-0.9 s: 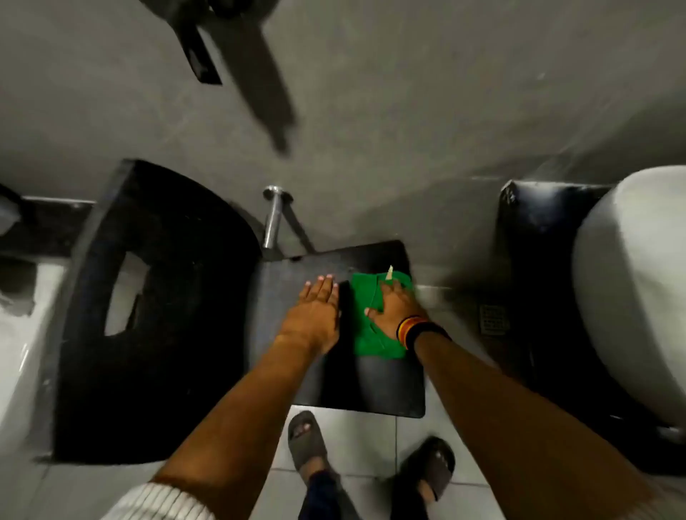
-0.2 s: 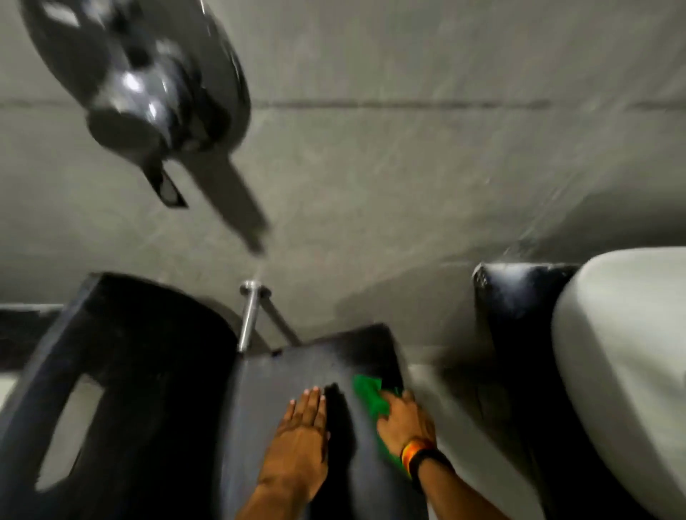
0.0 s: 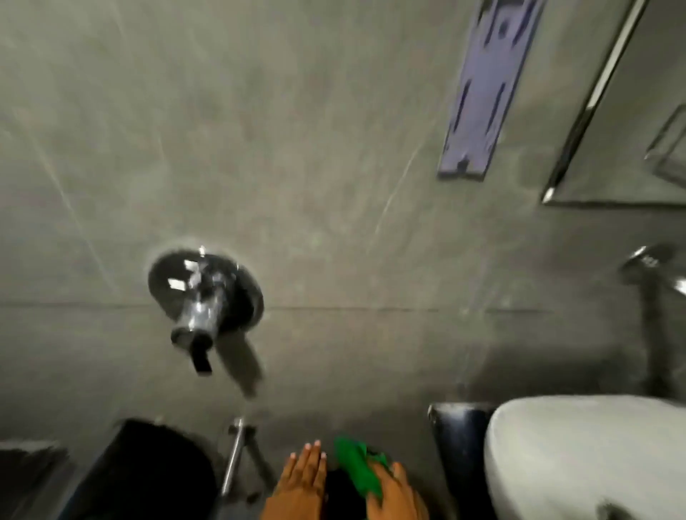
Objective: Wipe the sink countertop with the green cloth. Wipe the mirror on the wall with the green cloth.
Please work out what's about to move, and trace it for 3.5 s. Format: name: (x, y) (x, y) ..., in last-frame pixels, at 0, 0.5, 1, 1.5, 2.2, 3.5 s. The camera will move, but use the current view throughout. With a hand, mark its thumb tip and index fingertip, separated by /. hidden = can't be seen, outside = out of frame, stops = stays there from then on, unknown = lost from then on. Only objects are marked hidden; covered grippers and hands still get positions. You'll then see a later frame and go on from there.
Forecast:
green cloth: (361, 465) outside (643, 87) outside outside (542, 177)
left hand: (312, 460)/(320, 419) (431, 102)/(450, 16) outside outside outside (433, 96)/(440, 18)
right hand: (365, 484)/(363, 444) (659, 66)/outside (588, 92)/(645, 45) unknown

